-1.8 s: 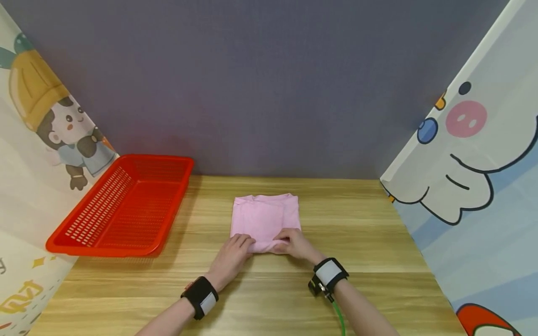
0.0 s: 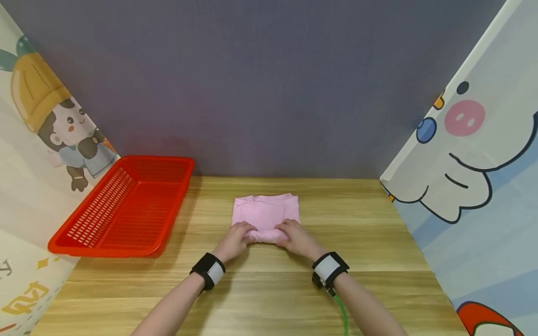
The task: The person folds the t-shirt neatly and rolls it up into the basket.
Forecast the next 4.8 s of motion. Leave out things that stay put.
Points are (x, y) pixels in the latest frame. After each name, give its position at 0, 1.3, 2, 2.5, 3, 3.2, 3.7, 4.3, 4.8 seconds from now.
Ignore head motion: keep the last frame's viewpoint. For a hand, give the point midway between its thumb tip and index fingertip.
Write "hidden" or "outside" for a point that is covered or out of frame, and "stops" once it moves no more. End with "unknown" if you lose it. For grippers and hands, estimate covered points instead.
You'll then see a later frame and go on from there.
left hand: (257, 237) (257, 229) (257, 225) (255, 223) (256, 218) (255, 218) (256, 217) (256, 213) (257, 212)
right hand: (278, 237) (278, 231) (276, 226) (278, 222) (277, 219) (277, 219) (277, 216) (275, 214) (274, 213)

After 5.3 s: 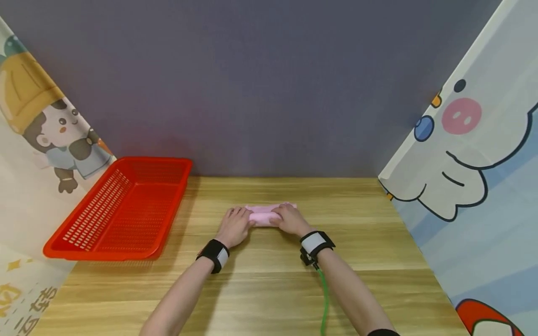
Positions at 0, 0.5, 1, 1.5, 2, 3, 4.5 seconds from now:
pink t-shirt: (264, 215) (266, 225) (267, 225) (265, 223) (263, 224) (262, 231) (267, 242)
left hand: (254, 218) (256, 222) (256, 220) (257, 222) (256, 223) (256, 227) (268, 252)
right hand: (272, 218) (275, 224) (274, 222) (274, 219) (271, 222) (271, 227) (285, 214)

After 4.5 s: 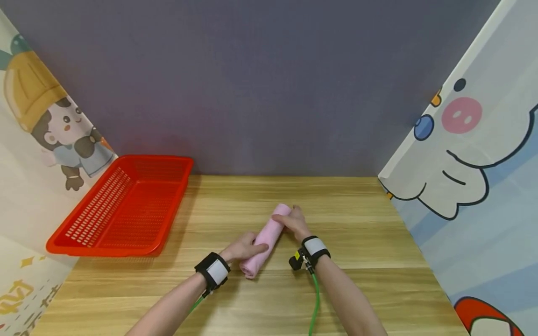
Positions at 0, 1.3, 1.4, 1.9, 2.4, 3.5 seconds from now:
pink t-shirt: (266, 240) (197, 203) (184, 199) (159, 194) (161, 205) hidden
left hand: (267, 250) (200, 195) (188, 191) (159, 187) (165, 199) unknown
right hand: (285, 213) (215, 174) (204, 171) (174, 176) (181, 184) (222, 184)

